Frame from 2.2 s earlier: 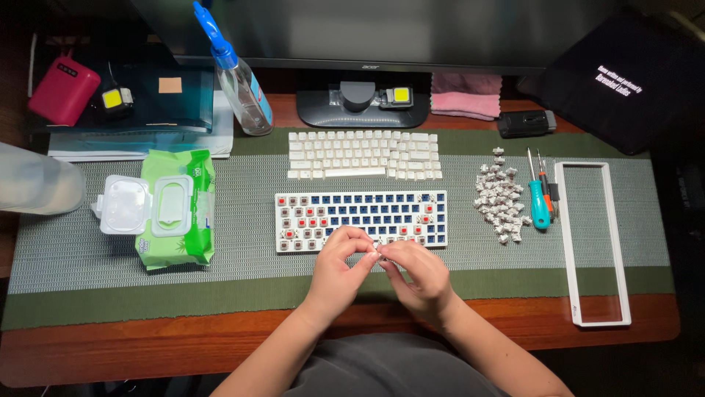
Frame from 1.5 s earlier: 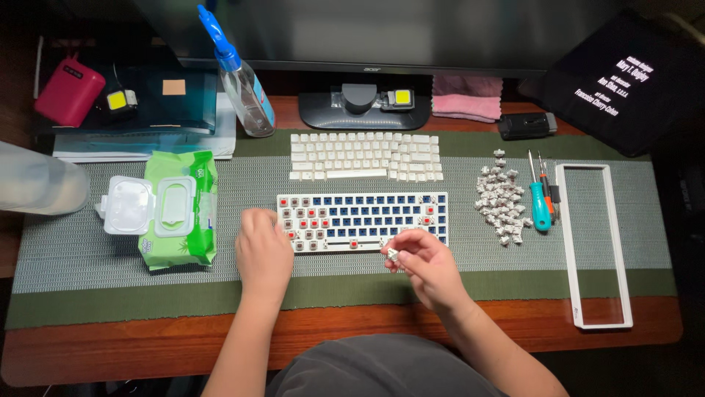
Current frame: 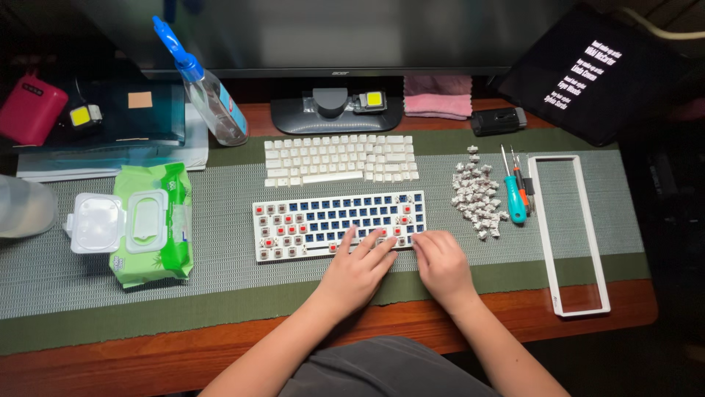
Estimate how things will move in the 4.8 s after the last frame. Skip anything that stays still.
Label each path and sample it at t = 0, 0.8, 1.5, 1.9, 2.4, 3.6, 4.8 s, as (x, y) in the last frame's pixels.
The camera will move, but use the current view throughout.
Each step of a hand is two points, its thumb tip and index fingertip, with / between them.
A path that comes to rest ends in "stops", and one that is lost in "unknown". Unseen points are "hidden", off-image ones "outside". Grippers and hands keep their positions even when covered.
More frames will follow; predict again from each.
small white keyboard switch: hidden hidden hidden hidden (424, 240) (391, 264) (422, 239)
left hand: (381, 269)/(393, 252) (381, 269)/(387, 253) (382, 269)/(387, 253) (384, 269)/(387, 256) (398, 265)/(399, 241) (392, 275)/(395, 256) (373, 258)/(376, 236)
right hand: (416, 245)/(415, 237) (412, 244)/(412, 233) (426, 236)/(427, 227) (462, 217)/(464, 207) (434, 238)/(422, 234) (402, 264)/(395, 256) (424, 242)/(424, 237)

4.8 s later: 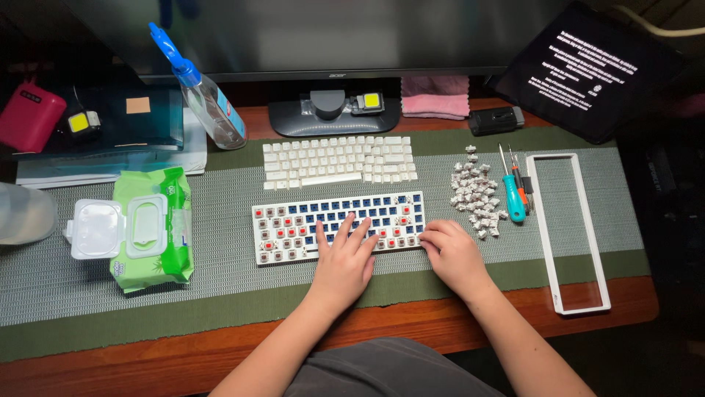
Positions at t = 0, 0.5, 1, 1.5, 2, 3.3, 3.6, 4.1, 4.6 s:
small white keyboard switch: hidden hidden (474, 229) (392, 263) (374, 256) (413, 231) stops
left hand: (372, 259)/(375, 237) (371, 257)/(374, 236) (372, 257)/(373, 237) (389, 274)/(391, 253) (372, 263)/(368, 251) (371, 252)/(364, 222) stops
right hand: (423, 242)/(423, 237) (430, 241)/(431, 230) (467, 234)/(472, 220) (400, 256)/(394, 241) (382, 261)/(379, 256) (416, 233)/(417, 228) (414, 234)/(415, 231) (413, 232)/(413, 229) (469, 230)/(473, 218)

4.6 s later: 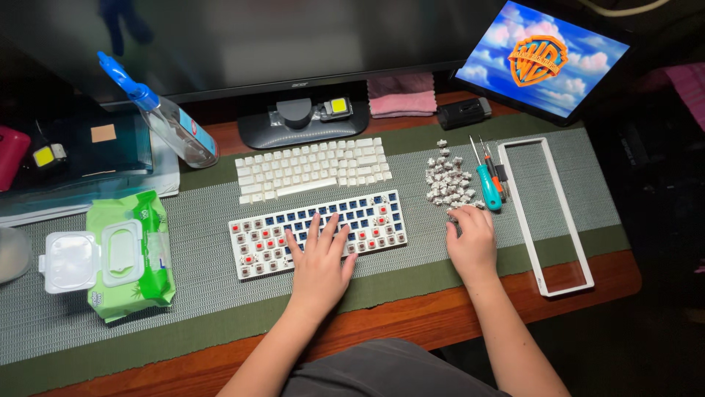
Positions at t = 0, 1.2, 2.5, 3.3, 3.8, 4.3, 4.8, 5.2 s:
small white keyboard switch: (453, 218) (361, 258) (399, 229) stops
small white keyboard switch: hidden hidden hidden hidden hidden (379, 254) (370, 258) (362, 261)
left hand: (354, 255)/(345, 229) (360, 266)/(359, 254) (347, 258)/(337, 232) (344, 257)/(338, 236) (351, 258)/(349, 242) (372, 268)/(368, 254) (361, 270)/(361, 256) (364, 272)/(355, 255)
right hand: (449, 225)/(451, 212) (370, 263)/(367, 254) (403, 234)/(402, 227) (424, 227)/(425, 216) (445, 219)/(448, 212) (392, 255)/(381, 243) (374, 263)/(372, 256) (374, 259)/(371, 250)

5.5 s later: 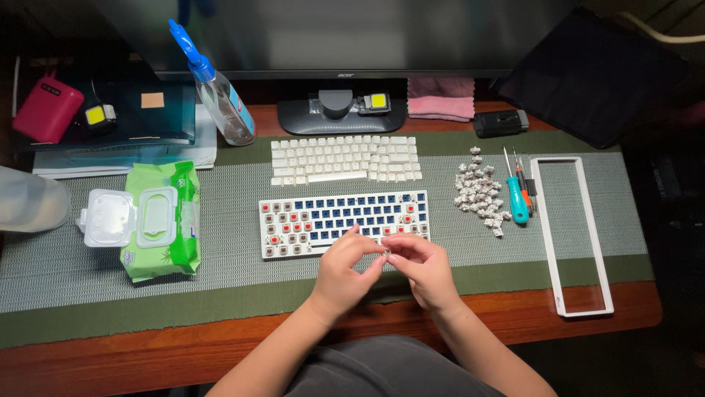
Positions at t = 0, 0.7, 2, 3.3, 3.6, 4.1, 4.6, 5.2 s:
small white keyboard switch: (386, 253) (425, 220) stops
small white keyboard switch: hidden hidden hidden (394, 238) (382, 242) (382, 247) (425, 208) (423, 207)
left hand: (382, 257)/(379, 251) (367, 249)/(361, 220) (366, 249)/(361, 221) (385, 255)/(385, 239) (379, 254)/(374, 242) (379, 255)/(376, 246) (367, 246)/(362, 221) (366, 247)/(360, 222)
right hand: (393, 259)/(388, 243) (428, 223)/(428, 215) (425, 222)/(423, 217) (403, 245)/(394, 229) (391, 246)/(385, 235) (388, 251)/(383, 243) (429, 211)/(430, 204) (427, 213)/(423, 207)

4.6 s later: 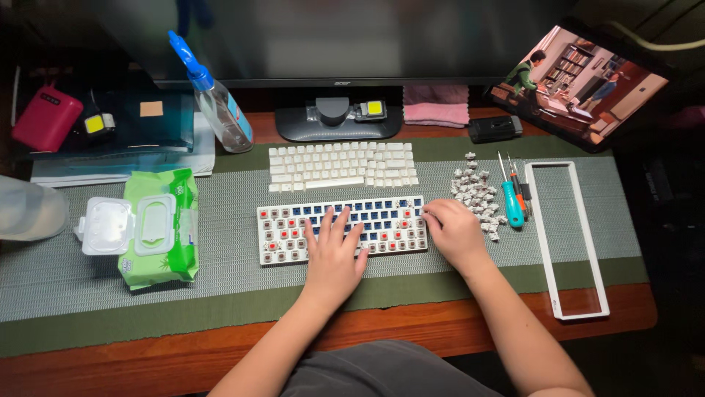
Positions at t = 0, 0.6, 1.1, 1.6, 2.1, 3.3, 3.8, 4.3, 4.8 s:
small white keyboard switch: hidden hidden hidden hidden hidden (379, 259) (412, 203) stops
left hand: (365, 250)/(359, 225) (364, 251)/(358, 226) (364, 252)/(358, 227) (365, 251)/(359, 227) (370, 253)/(367, 231) (378, 265)/(378, 254) (367, 258)/(358, 226) stops
right hand: (426, 214)/(427, 207) (424, 216)/(420, 210) (423, 216)/(420, 214) (422, 214)/(420, 210) (461, 217)/(465, 207) (386, 256)/(376, 249) (411, 207)/(411, 199) stops

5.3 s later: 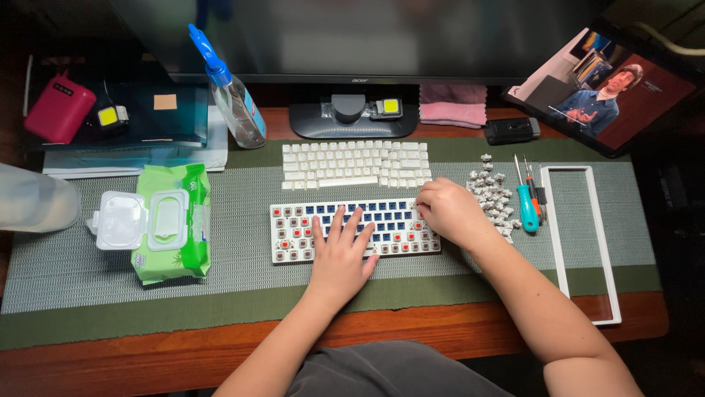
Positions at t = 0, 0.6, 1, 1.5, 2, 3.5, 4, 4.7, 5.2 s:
small white keyboard switch: (425, 204) (430, 201) (429, 200) (429, 200) (429, 200) (429, 200) (425, 200) (422, 206) (400, 233)
black-handled wire keycap and switch puller: (540, 195) (540, 195) (540, 195) (551, 187) (547, 192) (441, 215) (432, 205) (443, 206) (436, 236)
left hand: (376, 258)/(370, 227) (356, 247)/(348, 217) (374, 250)/(364, 215) (446, 233)/(451, 200) (460, 231)/(465, 199) (405, 233)/(393, 194) (405, 234)/(393, 196) (404, 231)/(393, 198) (390, 248)/(395, 233)
right hand: (420, 208)/(421, 205) (435, 209)/(433, 199) (468, 207)/(469, 197) (547, 197)/(548, 192) (543, 201)/(546, 192) (430, 215)/(435, 205) (425, 208)/(425, 195) (427, 211)/(438, 201) (416, 248)/(428, 234)

